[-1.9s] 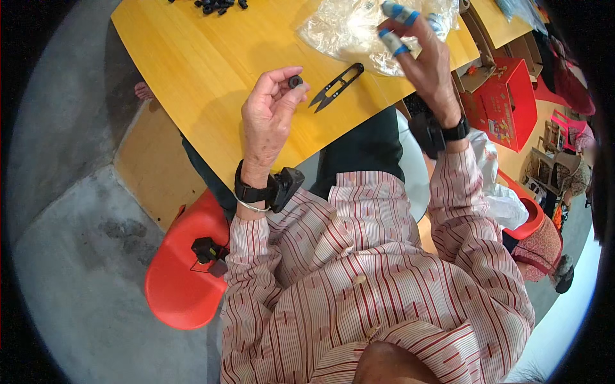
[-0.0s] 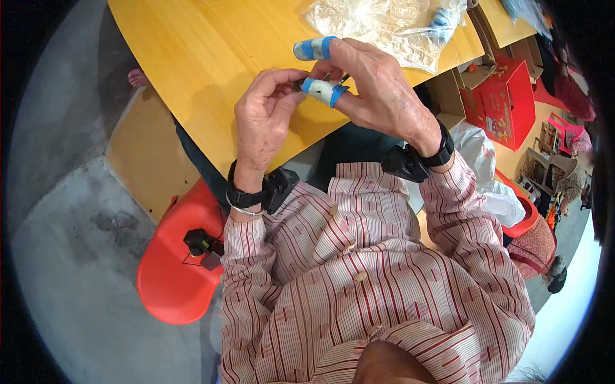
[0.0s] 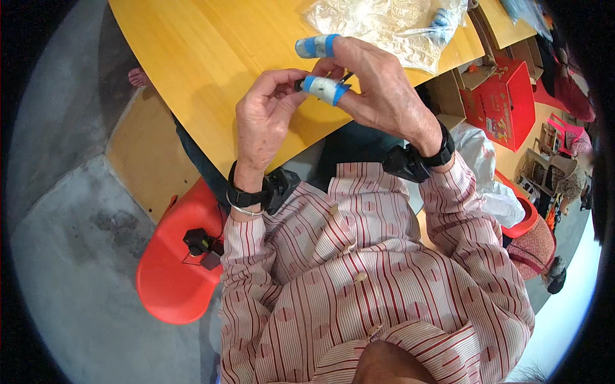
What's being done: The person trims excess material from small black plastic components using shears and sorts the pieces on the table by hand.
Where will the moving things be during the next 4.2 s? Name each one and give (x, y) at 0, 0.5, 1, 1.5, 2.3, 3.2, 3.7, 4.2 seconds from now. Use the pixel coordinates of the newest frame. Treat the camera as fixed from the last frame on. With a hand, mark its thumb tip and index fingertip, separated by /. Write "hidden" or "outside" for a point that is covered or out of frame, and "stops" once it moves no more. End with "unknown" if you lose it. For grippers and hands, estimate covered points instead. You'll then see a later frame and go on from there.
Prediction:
black plastic ring housing: (298, 85) (290, 81) (282, 70) (289, 71) (246, 64) (246, 70) (249, 75) (263, 79)
small black plastic plunger: hidden outside outside outside hidden hidden (265, 76) (270, 74)
left hand: (300, 95)/(301, 77) (289, 91)/(289, 72) (285, 79)/(284, 64) (291, 80)/(290, 65) (251, 68)/(244, 58) (244, 75)/(243, 62) (240, 83)/(252, 63) (267, 88)/(262, 65)
right hand: (323, 82)/(324, 60) (322, 79)/(305, 56) outside outside (266, 69)/(257, 42) (272, 87)/(257, 60) (285, 73)/(274, 38) (293, 71)/(278, 33)

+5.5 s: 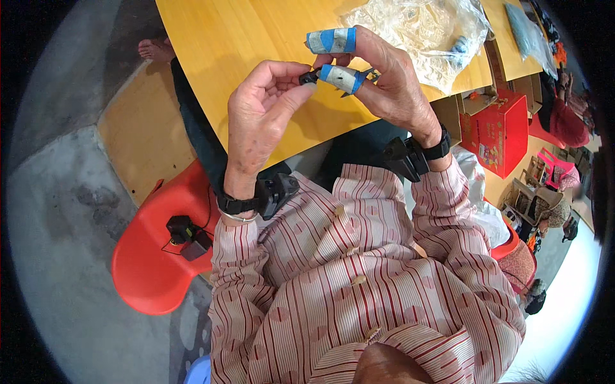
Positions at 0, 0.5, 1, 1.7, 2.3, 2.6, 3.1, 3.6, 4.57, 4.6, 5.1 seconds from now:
black plastic ring housing: (306, 80) (307, 86) (308, 88) (311, 82) (316, 90) (320, 94) (320, 99) (321, 93) (326, 97) (326, 97) (324, 107)
small black plastic plunger: (314, 75) (315, 83) (315, 85) (310, 71) (316, 79) (318, 83) (322, 90) (320, 84) (324, 86) (324, 86) (326, 91)
left hand: (309, 91)/(305, 72) (310, 93)/(309, 80) (311, 93)/(310, 83) (305, 85)/(307, 73) (314, 90)/(316, 83) (320, 96)/(319, 88) (315, 98)/(316, 92) (318, 92)/(315, 89) (319, 94)/(324, 92) (319, 95)/(324, 92) (317, 102)/(322, 102)
right hand: (327, 76)/(319, 46) (332, 80)/(321, 62) (335, 80)/(328, 62) (331, 91)/(323, 58) (330, 101)/(325, 76) (329, 108)/(328, 80) (329, 106)/(330, 82) (333, 105)/(333, 82) (336, 107)/(335, 83) (336, 107)/(335, 82) (323, 114)/(329, 90)

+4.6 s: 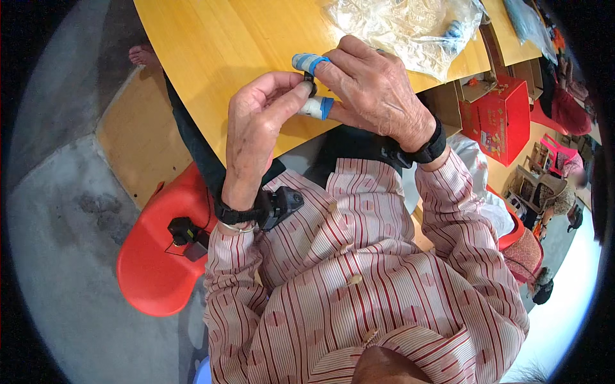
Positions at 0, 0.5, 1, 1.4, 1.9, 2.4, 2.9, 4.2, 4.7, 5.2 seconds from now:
black plastic ring housing: (311, 88) (310, 98) (310, 99) (307, 100) (307, 101) (305, 96) (303, 93) (309, 103) (312, 107) (313, 102)
small black plastic plunger: (308, 77) (310, 82) (312, 88) (309, 88) (310, 91) (306, 87) (302, 80) (311, 92) (313, 98) (314, 92)
left hand: (302, 86)/(308, 83) (300, 94)/(307, 93) (293, 88)/(305, 92) (290, 92)/(301, 93) (295, 92)/(305, 94) (297, 94)/(299, 91) (296, 88)/(298, 87) (330, 147)/(316, 70) (332, 151)/(318, 77) (334, 143)/(317, 73)
right hand: (323, 97)/(319, 72) (310, 106)/(314, 80) (311, 106)/(317, 79) (313, 106)/(310, 78) (314, 105)/(313, 81) (311, 102)/(311, 80) (318, 101)/(317, 75) (301, 121)/(319, 89) (308, 128)/(317, 94) (310, 118)/(330, 94)

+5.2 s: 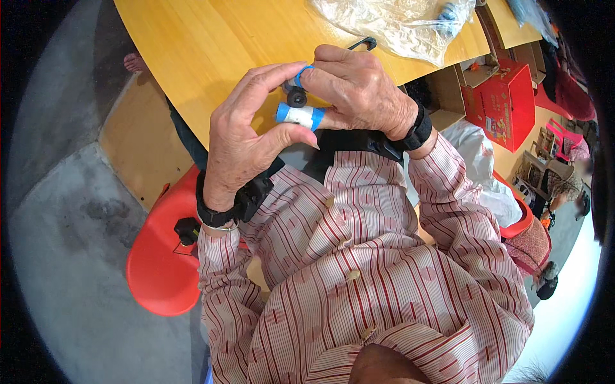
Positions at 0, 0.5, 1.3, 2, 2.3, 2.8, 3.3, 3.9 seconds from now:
black plastic ring housing: (297, 99) (291, 94) (276, 86) (277, 95) (265, 102) (263, 110) (261, 133) (263, 128)
small black plastic plunger: (298, 89) (292, 87) (278, 78) (279, 86) (269, 94) (267, 101) (265, 122) (269, 117)
black thread shears: (358, 45) (358, 45) (338, 72) (338, 72) (334, 72) (326, 138) (325, 168) (329, 161)
left hand: (320, 140)/(298, 69) (289, 101)/(290, 88) (275, 96)/(273, 85) (277, 106)/(273, 98) (267, 112)/(258, 106) (265, 120)/(254, 114) (259, 138)/(251, 135) (260, 134)/(253, 129)
right hand: (296, 116)/(314, 90) (313, 93)/(307, 79) (363, 61)/(343, 47) (367, 71)/(350, 57) (349, 85)/(349, 71) (339, 134)/(333, 138) (346, 145)/(327, 155) (348, 138)/(337, 151)

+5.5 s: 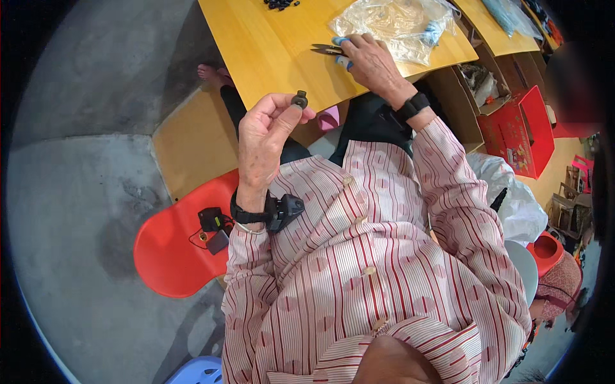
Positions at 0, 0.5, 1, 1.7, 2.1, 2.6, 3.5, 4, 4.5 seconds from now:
black plastic ring housing: (300, 102) (347, 115) hidden hidden hidden hidden hidden hidden hidden
pile of black plastic components: (281, 3) (281, 3) (281, 3) (281, 3) (281, 3) outside (279, 9) (289, 32) (284, 25)
left hand: (297, 107)/(302, 102) (337, 113)/(347, 111) (304, 97)/(309, 100) (291, 44)/(292, 50) (273, 42)/(273, 47) outside outside (276, 10)/(271, 2) (268, 18)/(261, 13)
right hand: (348, 57)/(341, 44) (356, 123)/(344, 102) (461, 104)/(462, 91) (450, 117)/(446, 101) (444, 108)/(441, 92) (380, 89)/(368, 68) outside (283, 11)/(282, 1) (290, 8)/(289, 3)

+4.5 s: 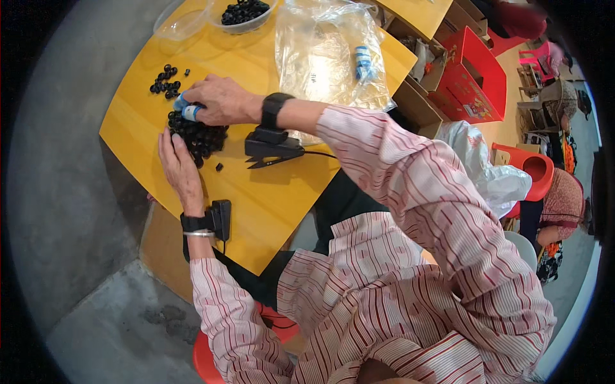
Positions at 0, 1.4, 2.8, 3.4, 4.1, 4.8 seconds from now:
clear plastic bag: (327, 60) (323, 72) (316, 85) stops
left hand: (178, 136)/(168, 127) (294, 117)/(277, 88) (265, 143)/(257, 130) (224, 178)/(218, 173) (222, 179)/(217, 175) (211, 175)/(207, 176)
right hand: (192, 113)/(188, 104) (333, 19)/outside (334, 81)/(321, 72) (317, 86)/(308, 74) (337, 75)/(322, 66) (338, 89)/(320, 82)

